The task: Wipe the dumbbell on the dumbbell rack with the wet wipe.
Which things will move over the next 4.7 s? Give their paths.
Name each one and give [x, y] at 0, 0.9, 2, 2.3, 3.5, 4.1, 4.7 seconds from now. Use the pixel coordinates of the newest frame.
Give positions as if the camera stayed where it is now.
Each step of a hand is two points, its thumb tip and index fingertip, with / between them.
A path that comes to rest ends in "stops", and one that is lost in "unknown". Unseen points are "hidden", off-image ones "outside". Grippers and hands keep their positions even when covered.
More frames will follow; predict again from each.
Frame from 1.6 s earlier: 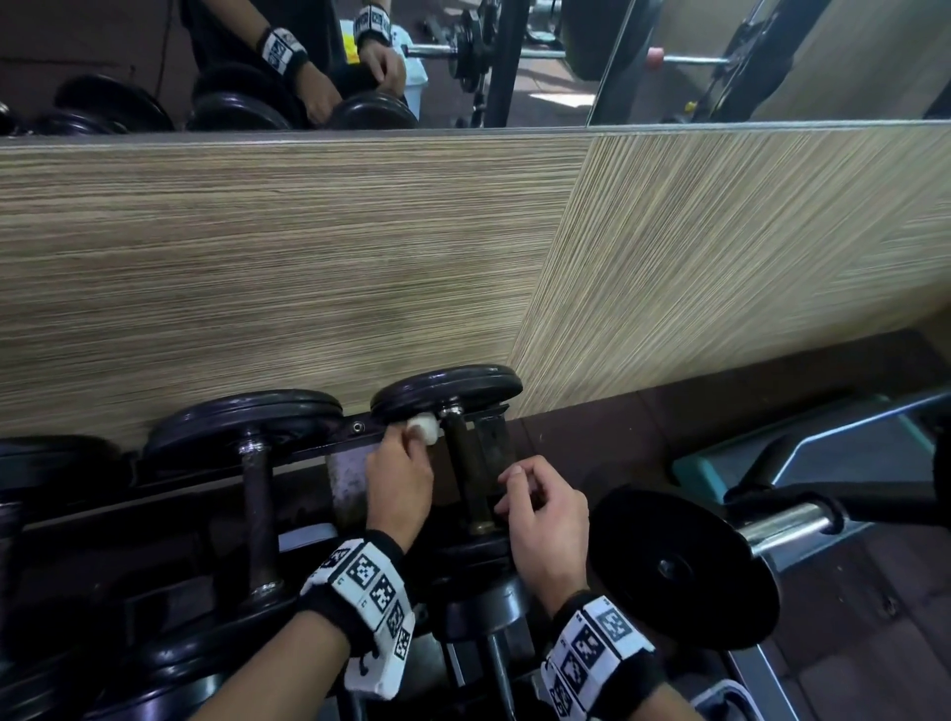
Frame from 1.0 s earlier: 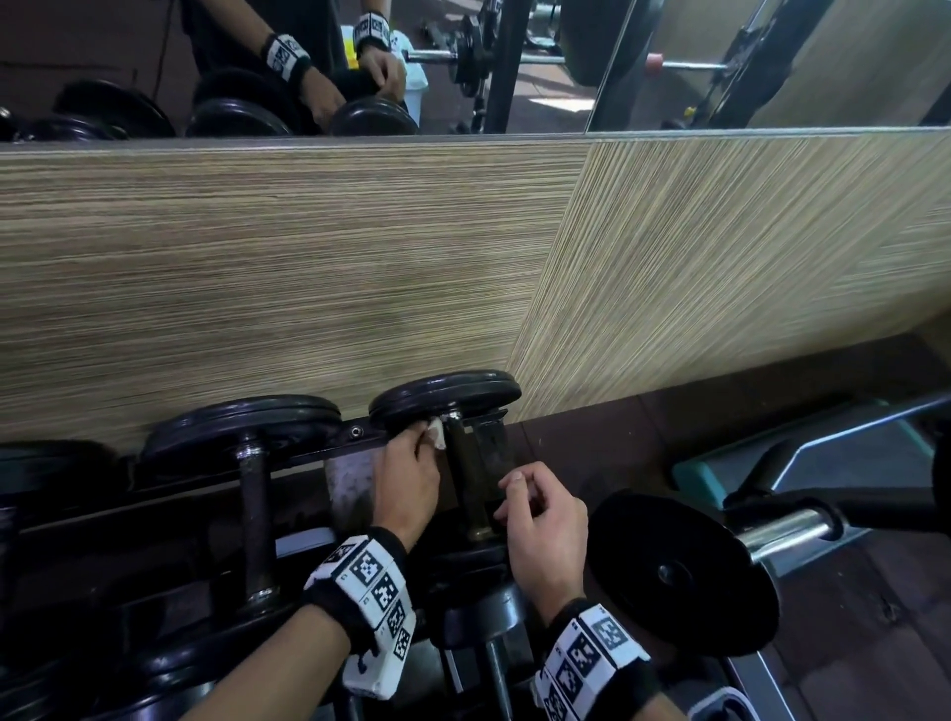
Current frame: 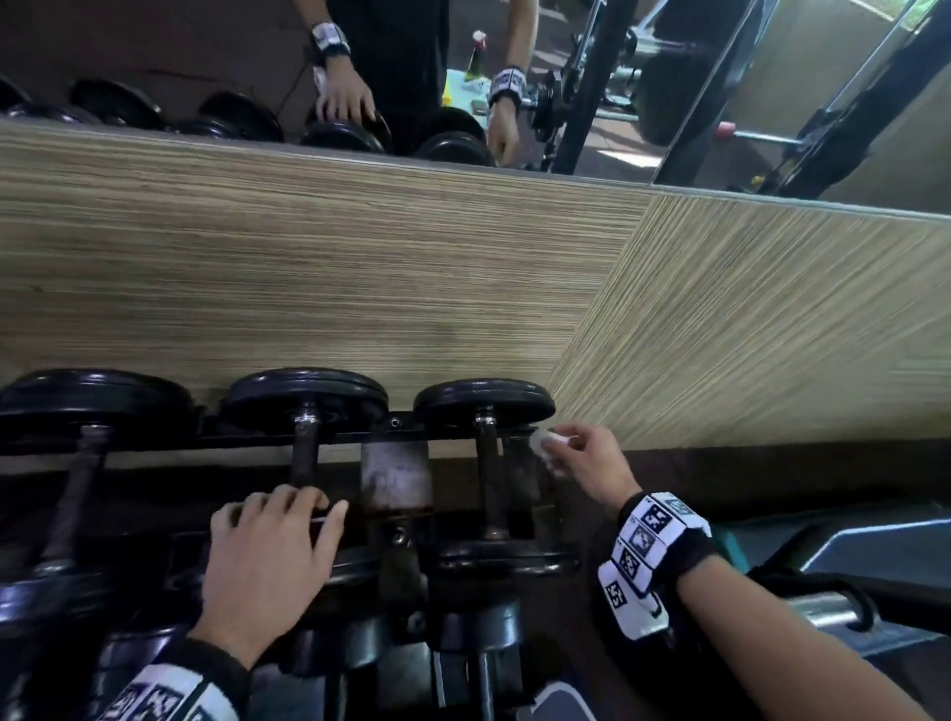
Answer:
white wet wipe: [544, 442] [503, 434] [508, 468] [507, 476] [512, 476] [514, 477] [509, 465]
left hand: [338, 513]/[320, 524] [347, 496]/[329, 518] [343, 507]/[331, 531] stops
right hand: [544, 442]/[545, 439] [502, 441]/[489, 438] [506, 476]/[495, 481] [512, 488]/[495, 487] [524, 488]/[507, 492] [513, 478]/[511, 483] [522, 462]/[503, 455]

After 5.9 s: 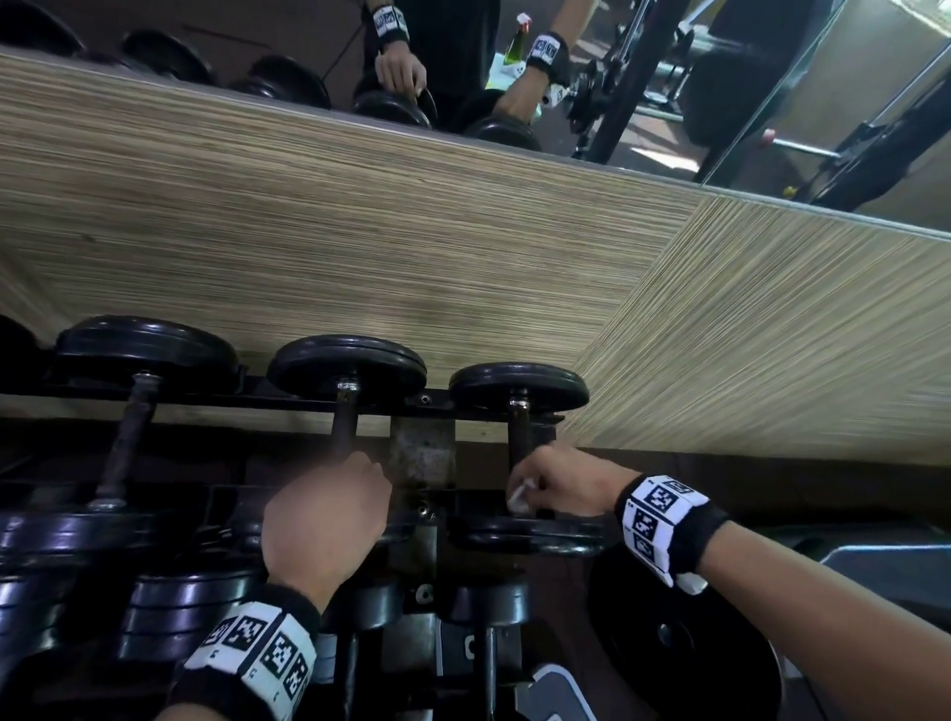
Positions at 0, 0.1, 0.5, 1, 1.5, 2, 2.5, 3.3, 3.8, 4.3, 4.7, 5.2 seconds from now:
white wet wipe: [520, 498] [520, 498] [533, 467] [506, 426] [503, 418] [503, 457] [501, 467] [501, 459] [499, 425] [494, 457] [499, 484] [503, 498]
left hand: [376, 480]/[368, 500] [376, 481]/[367, 495] [531, 473]/[542, 456] [497, 435]/[508, 444] [502, 417]/[504, 417] [504, 449]/[509, 466] [498, 460]/[514, 468] [498, 458]/[514, 469] [498, 425]/[513, 425] [495, 455]/[505, 451] [507, 476]/[510, 484] [509, 495]/[513, 514]
right hand: [527, 493]/[515, 499] [525, 495]/[510, 500] [541, 472]/[545, 457] [568, 459]/[568, 458] stops

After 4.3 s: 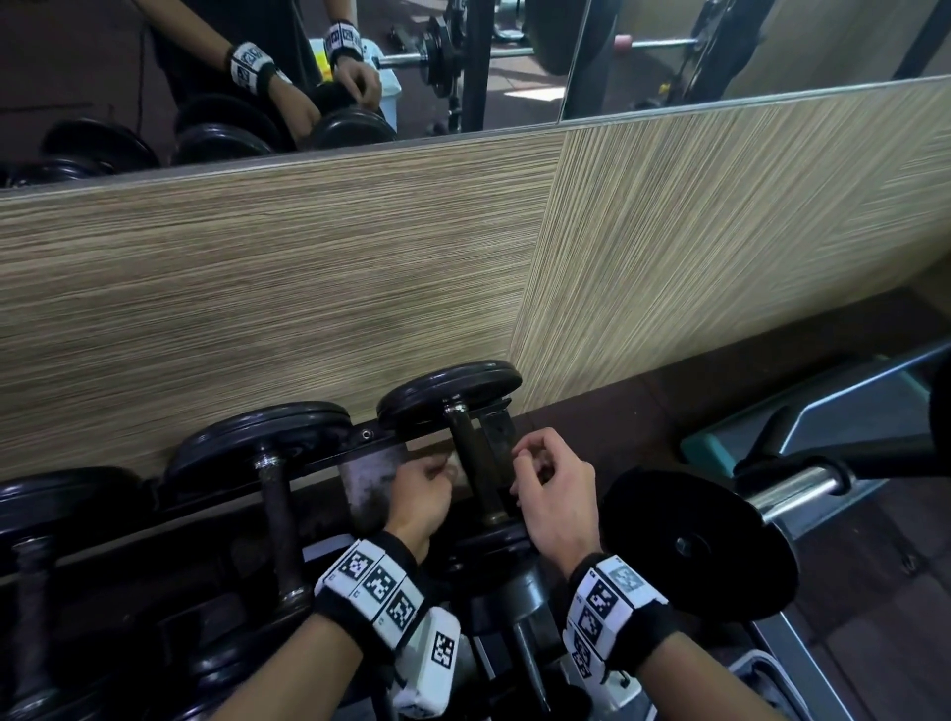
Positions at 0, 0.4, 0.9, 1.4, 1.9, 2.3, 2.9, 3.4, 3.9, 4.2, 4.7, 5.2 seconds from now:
white wet wipe: [452, 470] [465, 496] [471, 509] [451, 457] [444, 435] [454, 466] [470, 507] [470, 509] [457, 517] [330, 574] [325, 557] [311, 567]
left hand: [450, 468]/[461, 459] [469, 485]/[476, 490] [478, 503]/[485, 523] [451, 463]/[467, 464] [443, 442]/[465, 440] [444, 473]/[466, 470] [463, 509]/[480, 515] [466, 505]/[483, 508] [453, 514]/[460, 513] [317, 555]/[312, 568] [40, 640]/[40, 655] [34, 643]/[28, 673]
right hand: [521, 457]/[513, 458] [522, 456]/[514, 460] [521, 456]/[513, 461] [521, 455]/[515, 458] [521, 455]/[515, 459] [521, 455]/[515, 459] [523, 457]/[516, 463] [521, 456]/[516, 462] [466, 483]/[464, 472] [318, 543]/[312, 549] [317, 565]/[334, 564] [305, 579]/[316, 589]

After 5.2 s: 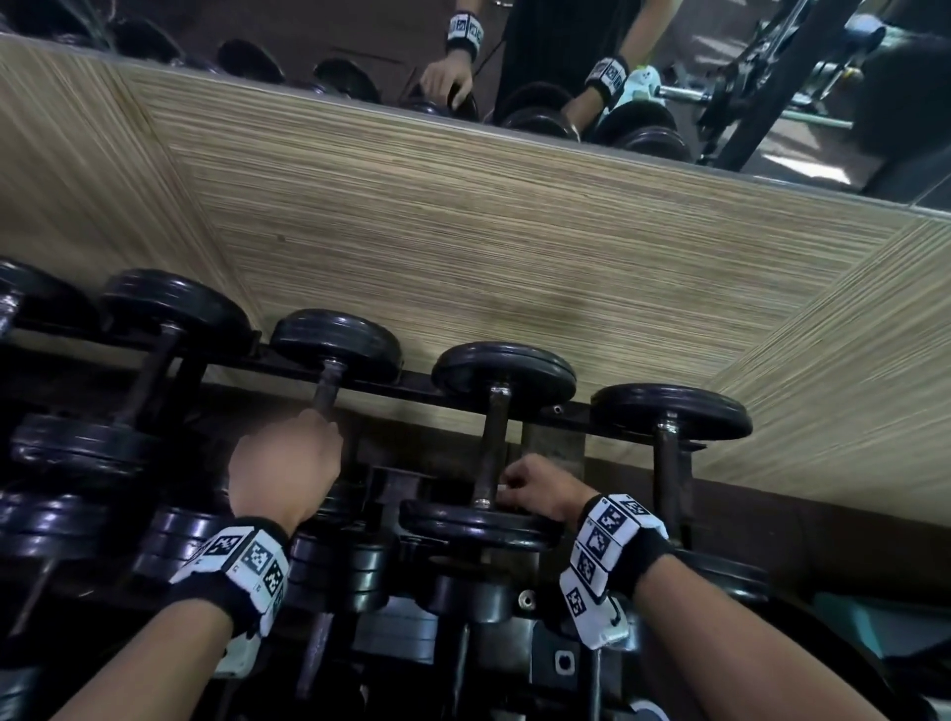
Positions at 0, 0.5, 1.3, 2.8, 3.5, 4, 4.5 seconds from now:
white wet wipe: [502, 489] [471, 487] [485, 496] [467, 488] [463, 489] [464, 488] [475, 485]
left hand: [331, 430]/[320, 448] [325, 424]/[317, 437] [326, 429]/[321, 442] [478, 492]/[477, 503] [467, 493]/[469, 504] [463, 490]/[472, 501] [481, 479]/[480, 488]
right hand: [492, 496]/[501, 508] [465, 491]/[468, 493] [481, 496]/[482, 503] [527, 477]/[507, 482] [533, 479]/[508, 489] [534, 479]/[509, 491] [510, 481]/[501, 464]

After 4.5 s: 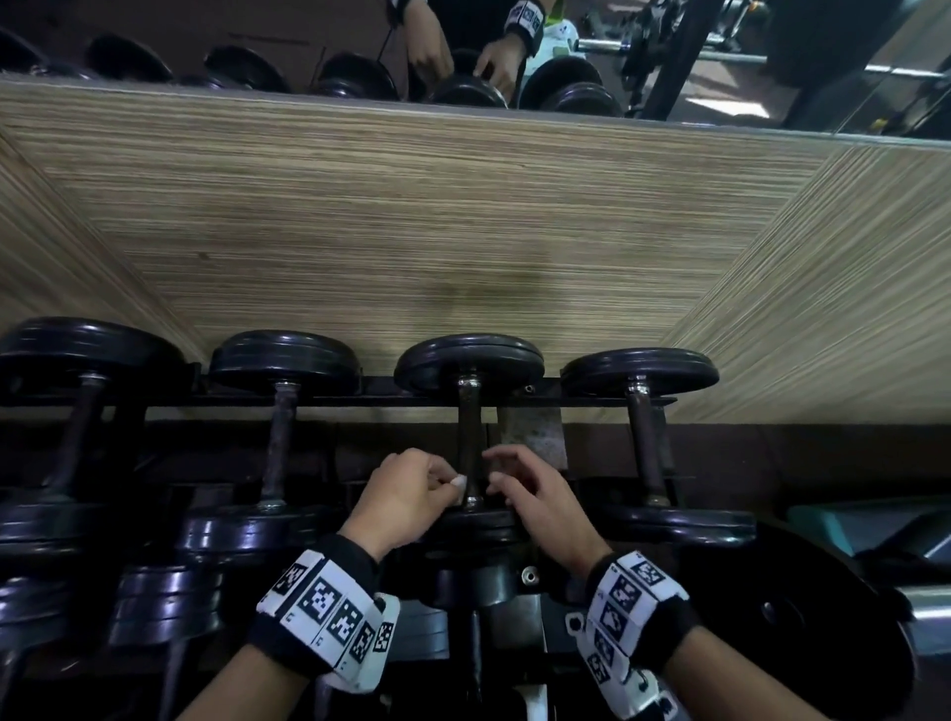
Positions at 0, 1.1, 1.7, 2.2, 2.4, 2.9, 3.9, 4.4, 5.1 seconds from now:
white wet wipe: [458, 486] [488, 398] [466, 389] [492, 406] [488, 401] [472, 391] [447, 409] [455, 394] [449, 399]
left hand: [463, 479]/[463, 488] [442, 429]/[444, 448] [447, 430]/[448, 446] [444, 429]/[447, 448] [445, 429]/[447, 447] [447, 431]/[449, 444] [448, 408]/[462, 406] [453, 389]/[458, 395] [450, 391]/[462, 404]
right hand: [492, 474]/[481, 460] [485, 401]/[474, 402] [472, 396]/[461, 399] [488, 408]/[481, 406] [486, 406]/[474, 399] [477, 392]/[465, 404] [506, 425]/[490, 437] [503, 429]/[488, 441] [502, 432]/[487, 445]

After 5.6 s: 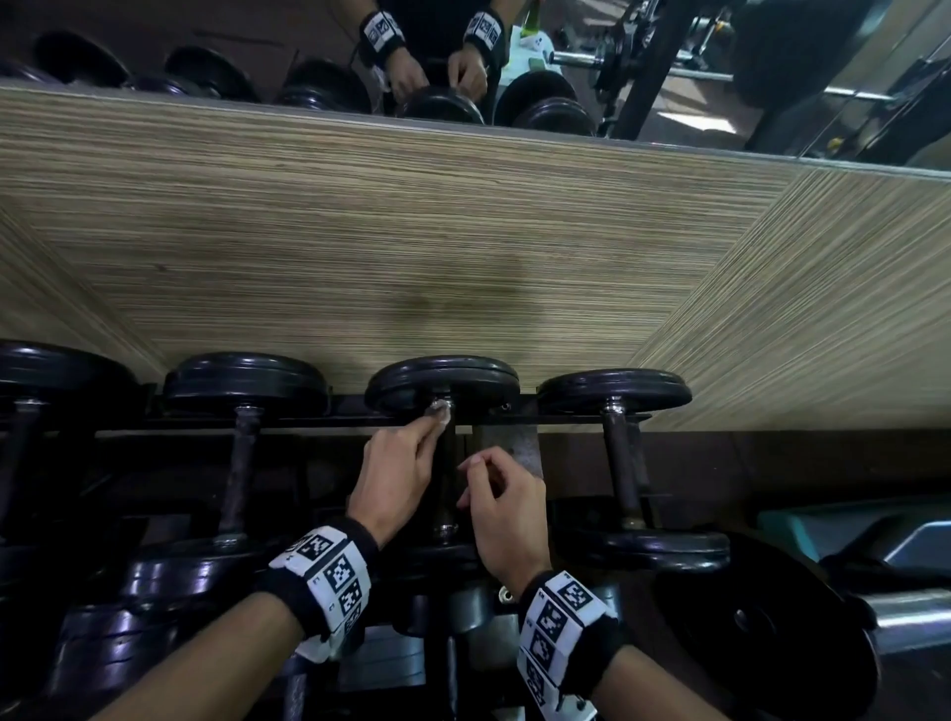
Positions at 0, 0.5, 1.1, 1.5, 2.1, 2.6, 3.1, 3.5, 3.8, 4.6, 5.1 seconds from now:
white wet wipe: [440, 412] [420, 435] [462, 439] [462, 453] [466, 421] [463, 432] [461, 461] [461, 473] [463, 487] [462, 503] [464, 467]
left hand: [441, 424]/[449, 407] [422, 428]/[433, 438] [450, 432]/[456, 426] [405, 463]/[404, 467] [303, 489]/[287, 505] [303, 503]/[288, 512] [307, 498]/[292, 509] [310, 502]/[294, 513] stops
right hand: [474, 461]/[460, 475] [474, 461]/[460, 477] [475, 458]/[465, 457] [465, 452]/[468, 454] [471, 439]/[449, 428] [476, 445]/[449, 431] [468, 460]/[446, 464] [466, 467]/[447, 475] [465, 480]/[455, 492] [461, 504]/[453, 513] [469, 473]/[457, 479]

